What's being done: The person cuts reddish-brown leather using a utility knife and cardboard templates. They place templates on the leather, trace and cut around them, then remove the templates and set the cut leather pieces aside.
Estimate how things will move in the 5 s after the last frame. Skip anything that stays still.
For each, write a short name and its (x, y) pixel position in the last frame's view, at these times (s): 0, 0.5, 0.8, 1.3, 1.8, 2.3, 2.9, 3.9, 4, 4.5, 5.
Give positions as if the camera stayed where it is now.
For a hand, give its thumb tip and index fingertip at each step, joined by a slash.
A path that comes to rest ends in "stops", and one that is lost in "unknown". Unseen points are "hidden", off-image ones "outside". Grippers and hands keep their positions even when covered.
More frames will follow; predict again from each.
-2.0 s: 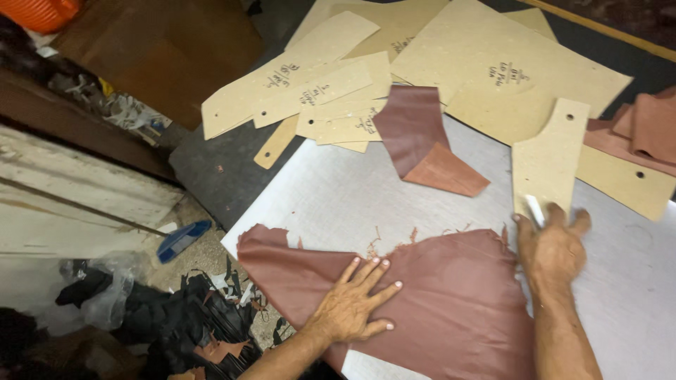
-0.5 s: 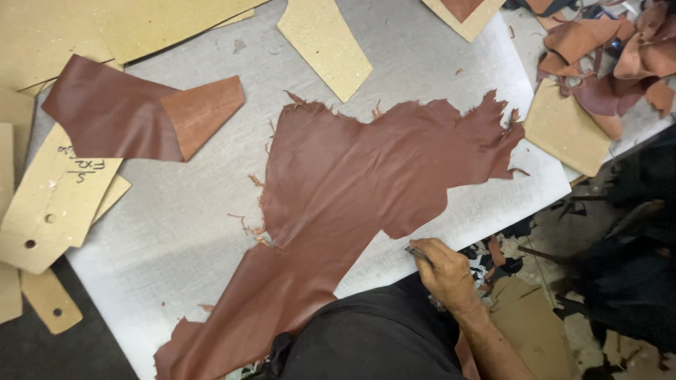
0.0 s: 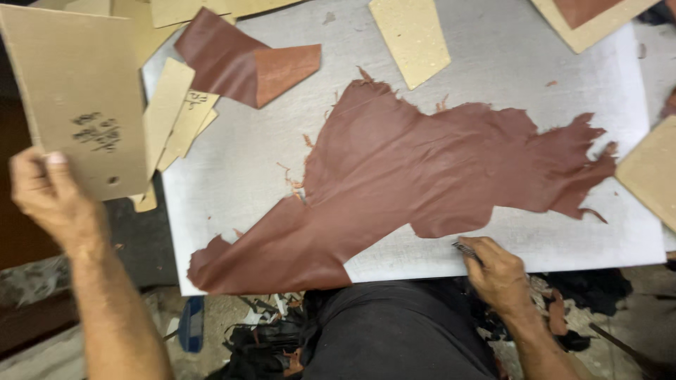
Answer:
utility knife: (466, 250) (488, 246) (492, 228) (519, 205) (519, 179) (460, 116) (358, 127) (408, 118) (428, 129) (502, 164) (493, 179)
wide cardboard template with a hole: (79, 106) (321, 165) (411, 154) (404, 159) (406, 158) (413, 153) (440, 164) (399, 162) (399, 161) (401, 160) (406, 155)
left hand: (60, 158)/(71, 163) (251, 142)/(252, 134) (415, 146)/(406, 104) (431, 179)/(403, 134) (426, 174)/(404, 134) (438, 173)/(402, 128) (446, 176)/(417, 138) (437, 189)/(403, 134) (436, 188)/(402, 131) (428, 188)/(401, 133) (456, 198)/(475, 156)
right hand: (467, 252)/(464, 239) (487, 247)/(482, 233) (491, 229)/(488, 212) (507, 206)/(518, 188) (501, 183)/(514, 163) (473, 123)/(464, 100) (371, 138)/(346, 133) (417, 135)/(396, 107) (436, 146)/(416, 119) (529, 182)/(502, 158) (490, 184)/(498, 166)

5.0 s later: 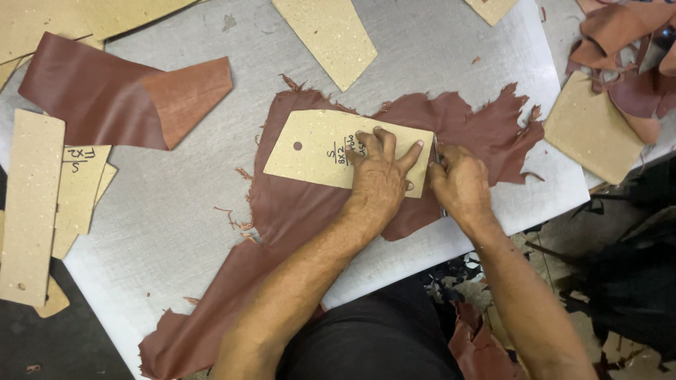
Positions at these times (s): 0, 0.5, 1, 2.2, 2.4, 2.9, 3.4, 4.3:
utility knife: (438, 160) (451, 248) (540, 171) (286, 178) (359, 192) (454, 237) (463, 220) (526, 170)
wide cardboard template with a hole: (349, 153) (351, 156) (345, 159) (375, 158) (362, 158) (349, 162) (351, 15) (355, 51)
cut reddish-brown leather panel: hidden hidden hidden hidden hidden hidden (356, 157) (382, 2)
left hand: (409, 187)/(417, 141) (411, 187)/(418, 144) (409, 192)/(412, 146) (301, 135)/(339, 125) (303, 133)/(335, 127) (319, 164)/(323, 105) (286, 39)/(279, 40) (295, 27)/(287, 29)
right hand: (437, 166)/(440, 146) (473, 267)/(460, 246) (528, 179)/(534, 190) (310, 197)/(291, 174) (382, 211)/(359, 186) (458, 236)/(460, 214) (466, 220)/(466, 202) (517, 175)/(534, 172)

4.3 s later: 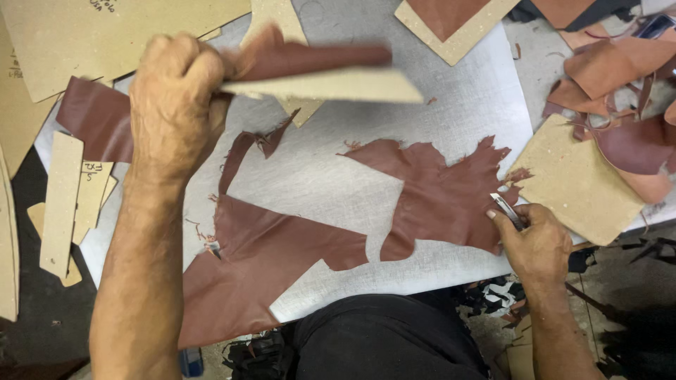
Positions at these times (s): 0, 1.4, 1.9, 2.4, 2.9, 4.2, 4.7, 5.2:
utility knife: (508, 211) (463, 142) (482, 143) (479, 148) (444, 190) hidden hidden hidden
large reddish-brown leather hide: (259, 253) (259, 253) (259, 253) (235, 263) (234, 270) stops
wide cardboard template with a hole: (322, 87) (276, 25) stops
small rounded cardboard strip template: (53, 248) (53, 248) (53, 248) (53, 248) (53, 248) (53, 248) (53, 248) (14, 245)
long rectangular cardboard strip template: (61, 204) (61, 204) (61, 204) (61, 204) (61, 204) (61, 204) (68, 189) (87, 215)
cut reddish-brown leather panel: (306, 58) outside stops
ragged reddish-brown leather offcut: (444, 201) (392, 150) (374, 157) (377, 164) (379, 170) (388, 159) (392, 164) (392, 164)
left hand: (231, 81)/(225, 82) (382, 198)/(370, 153) (433, 233)/(421, 163) (349, 223)/(326, 193) (354, 234)/(343, 245) (437, 223)/(446, 187) (83, 228)/(58, 220) (40, 256)/(30, 252)
right hand: (495, 216)/(519, 214) (435, 148)/(445, 127) (457, 153)/(458, 140) (451, 156)/(451, 147) (437, 196)/(447, 179) unknown

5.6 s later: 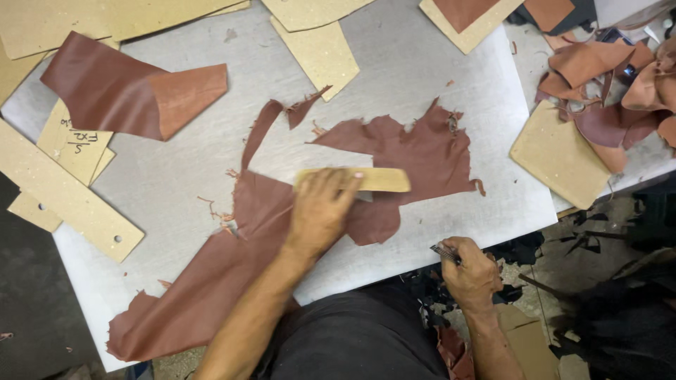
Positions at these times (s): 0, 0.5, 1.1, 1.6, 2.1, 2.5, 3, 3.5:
utility knife: (446, 252) (468, 192) (503, 179) (396, 161) (505, 180) (390, 189) (507, 205) (472, 187)
small rounded cardboard strip template: (354, 179) (413, 176) (424, 176) (428, 175) (427, 176) (437, 178) (435, 178) (431, 176)
left hand: (339, 199)/(351, 176) (422, 226)/(412, 181) (441, 235)/(432, 186) (428, 235)/(413, 190) (406, 194)/(410, 183) (408, 171)/(437, 171) (400, 177)/(432, 174) (399, 180)/(451, 176)
right hand: (446, 246)/(450, 242) (468, 195)/(477, 198) (504, 192)/(506, 172) (401, 172)/(384, 156) (516, 192)/(505, 181) (403, 201)/(390, 187) (524, 218)/(510, 203) (474, 204)/(475, 183)

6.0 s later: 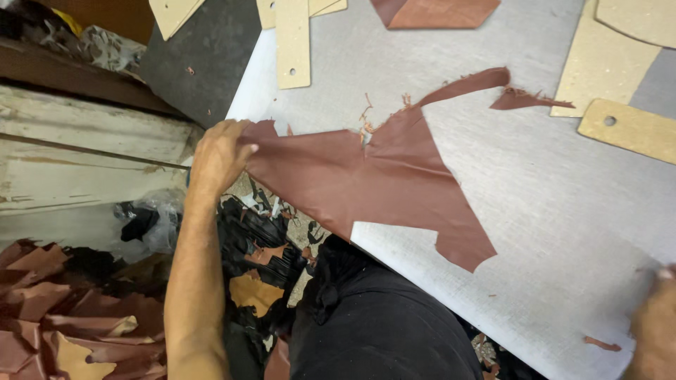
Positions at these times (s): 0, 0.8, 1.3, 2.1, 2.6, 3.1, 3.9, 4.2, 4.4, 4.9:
utility knife: hidden hidden outside (618, 277) (577, 274) (616, 284) outside outside outside outside
large reddish-brown leather hide: (380, 185) (299, 182) (421, 151) (412, 155) (377, 164) (366, 155) (365, 137) stops
wide cardboard template with a hole: (639, 19) (639, 19) (639, 19) (639, 19) (639, 19) (639, 19) (639, 19) outside outside (585, 90)
left hand: (262, 145)/(252, 117) (212, 169)/(219, 161) (415, 24)/(410, 2) (255, 135)/(245, 138) (339, 161)/(326, 118) (498, 308)/(545, 262) (492, 224)/(531, 157) (499, 201)/(536, 155) (502, 174)/(541, 144) (368, 132)/(380, 117)

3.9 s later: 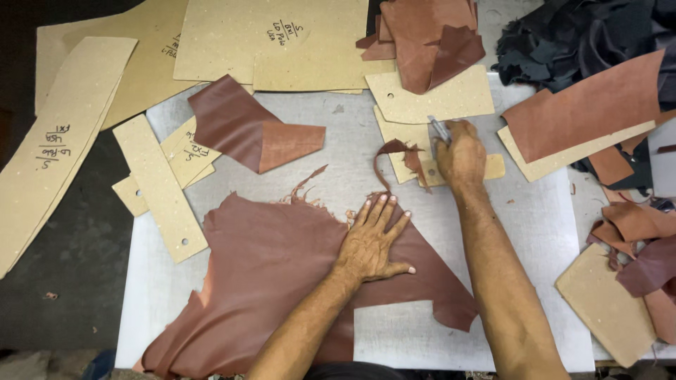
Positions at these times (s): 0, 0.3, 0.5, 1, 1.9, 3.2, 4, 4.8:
utility knife: (440, 131) (474, 98) (497, 97) (472, 172) (429, 304) (446, 307) (336, 240) (462, 250)
wide cardboard template with a hole: (433, 98) (428, 102) (427, 107) (409, 164) (373, 278) (372, 274) (366, 272) (374, 274)
left hand: (414, 275)/(406, 214) (407, 255)/(408, 212) (396, 235)/(406, 203) (280, 257)/(284, 240) (355, 313)/(351, 280) (318, 311)/(312, 277) (402, 334)/(394, 286) (394, 322)/(383, 281)
right hand: (437, 135)/(449, 119) (451, 113)/(493, 96) (469, 111)/(501, 105) unknown

